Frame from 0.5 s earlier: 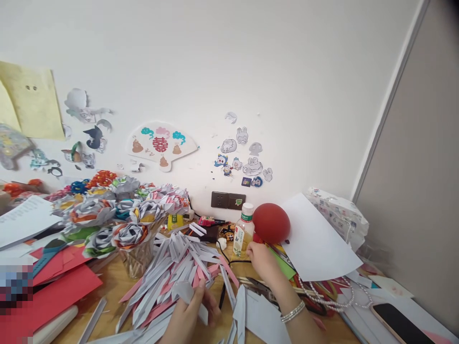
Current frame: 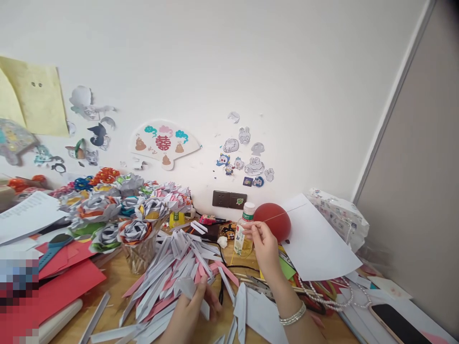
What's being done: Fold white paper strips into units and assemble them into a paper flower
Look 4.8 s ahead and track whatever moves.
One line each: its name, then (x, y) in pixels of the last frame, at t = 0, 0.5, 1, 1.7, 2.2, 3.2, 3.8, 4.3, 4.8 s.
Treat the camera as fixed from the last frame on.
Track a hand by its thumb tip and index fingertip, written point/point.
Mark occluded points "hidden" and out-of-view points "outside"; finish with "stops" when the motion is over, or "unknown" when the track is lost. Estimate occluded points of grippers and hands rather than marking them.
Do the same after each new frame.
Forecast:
bundle of folded white and pink paper strips: (192, 293) (190, 292) (193, 293) (192, 293) (191, 291) (201, 307) (215, 321) (215, 320) outside
thin white thread: (252, 223) (228, 231) (229, 232) (228, 228) hidden hidden hidden hidden hidden
left hand: (211, 274)/(218, 306) (208, 272)/(215, 303) (208, 273)/(217, 306) (209, 274)/(216, 305) (206, 272)/(216, 303) (220, 289)/(229, 313) (232, 302)/(238, 337) (232, 303)/outside outside
right hand: (255, 227)/(246, 228) (230, 233)/(224, 235) (229, 236)/(223, 239) (231, 229)/(226, 234) unknown

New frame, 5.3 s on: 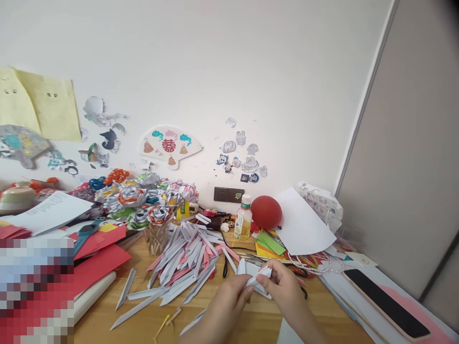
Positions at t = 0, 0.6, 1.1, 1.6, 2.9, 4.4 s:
bundle of folded white and pink paper strips: (257, 279) (261, 297) (260, 296) (256, 297) (259, 278) (244, 258)
left hand: (255, 285)/(255, 298) (259, 303)/(263, 321) (258, 300)/(261, 319) (257, 289)/(261, 306) (246, 288)/(254, 278) (246, 264)/(246, 278)
right hand: (257, 273)/(262, 278) (272, 289)/(266, 280) (268, 284)/(263, 281) (268, 280)/(266, 281) (267, 262)/(266, 264) (266, 265)/(265, 282)

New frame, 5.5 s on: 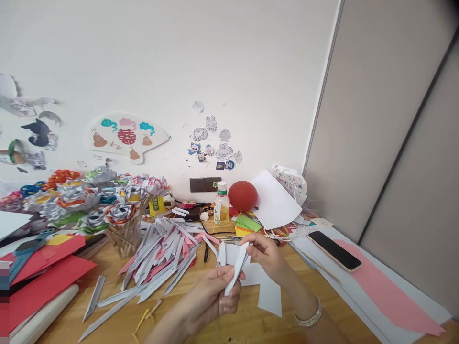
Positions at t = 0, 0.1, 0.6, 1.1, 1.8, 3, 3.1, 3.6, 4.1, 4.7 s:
bundle of folded white and pink paper strips: (237, 267) (238, 267) (239, 269) (242, 264) (238, 267) (236, 265) (235, 267) (234, 269) (246, 267) (247, 267)
left hand: (235, 269)/(241, 280) (235, 270)/(241, 280) (239, 267)/(248, 280) (246, 276)/(245, 286) (236, 276)/(235, 267) (233, 277)/(230, 264) (235, 279)/(228, 265) (239, 288)/(228, 261) (233, 294)/(242, 261) (234, 291)/(245, 262)
right hand: (246, 245)/(242, 246) (246, 246)/(243, 248) (243, 247)/(244, 254) (246, 244)/(245, 253) (242, 244)/(246, 258) (249, 238)/(247, 250) (248, 239)/(246, 251) (245, 240)/(243, 252) (256, 231)/(255, 247) (255, 230)/(253, 245)

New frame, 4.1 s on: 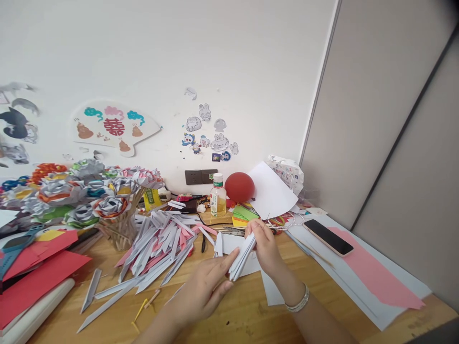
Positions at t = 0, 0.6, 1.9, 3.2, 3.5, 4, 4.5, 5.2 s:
bundle of folded white and pink paper strips: (242, 256) (243, 256) (212, 238) (221, 242) (217, 240) (228, 255) (245, 270) (215, 244)
thin white thread: hidden hidden (222, 236) (223, 247) (222, 246) (235, 256) (226, 259) (216, 237)
left hand: (229, 283)/(238, 251) (231, 279)/(242, 252) (215, 239)/(220, 246) (219, 242)/(216, 264) (215, 239)/(218, 253) (225, 251)/(226, 273) (241, 273)/(230, 294) (223, 253)/(222, 265)
right hand: (252, 222)/(251, 237) (252, 221)/(249, 235) (231, 242)/(218, 237) (226, 247)/(233, 263) (225, 246)/(240, 261) (234, 260)/(248, 267) (232, 264)/(226, 254) (222, 237)/(217, 235)

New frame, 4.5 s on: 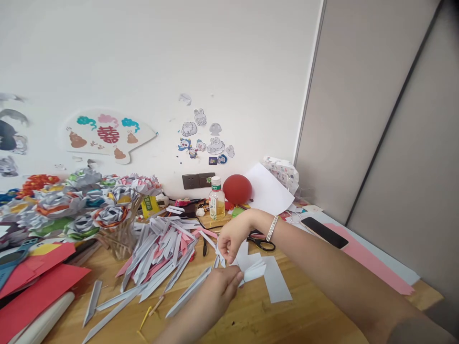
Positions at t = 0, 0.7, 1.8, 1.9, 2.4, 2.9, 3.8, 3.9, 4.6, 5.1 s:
bundle of folded white and pink paper strips: (247, 269) (216, 247) (225, 252) (227, 255) (230, 271) (230, 244) (228, 257) (230, 258) (228, 251) (223, 246)
thin white thread: (229, 261) (217, 239) (226, 257) (226, 259) hidden hidden hidden hidden hidden (228, 248)
left hand: (243, 273)/(234, 295) (225, 255)/(224, 267) (219, 249)/(223, 270) (222, 254)/(224, 275) (238, 275)/(233, 295) (229, 251)/(226, 267) (227, 259)/(226, 275) (229, 260)/(227, 276) (228, 251)/(229, 276) (224, 245)/(227, 262)
right hand: (234, 265)/(229, 255) (223, 239)/(218, 237) (229, 258)/(228, 250) (229, 262)/(234, 263) (229, 274)/(231, 271) (225, 248)/(229, 256) (231, 259)/(228, 250) (232, 262)/(226, 252) (226, 251)/(230, 258) (231, 249)/(227, 250)

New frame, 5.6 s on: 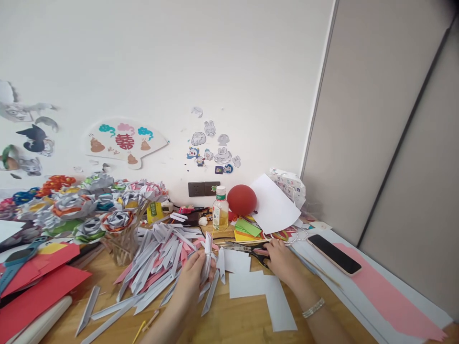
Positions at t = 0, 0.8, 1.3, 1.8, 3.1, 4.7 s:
bundle of folded white and pink paper strips: (207, 254) (192, 250) (219, 245) (236, 225) (251, 222) hidden
black-handled scissors: (255, 250) (239, 263) (235, 263) (253, 256) hidden (264, 238)
left hand: (210, 250)/(212, 261) (198, 245)/(199, 247) (223, 244)/(223, 249) (237, 228)/(239, 231) (258, 219)/(249, 223) unknown
right hand: (272, 260)/(266, 251) (244, 285)/(242, 252) (236, 286)/(238, 260) (242, 257)/(241, 252) unknown

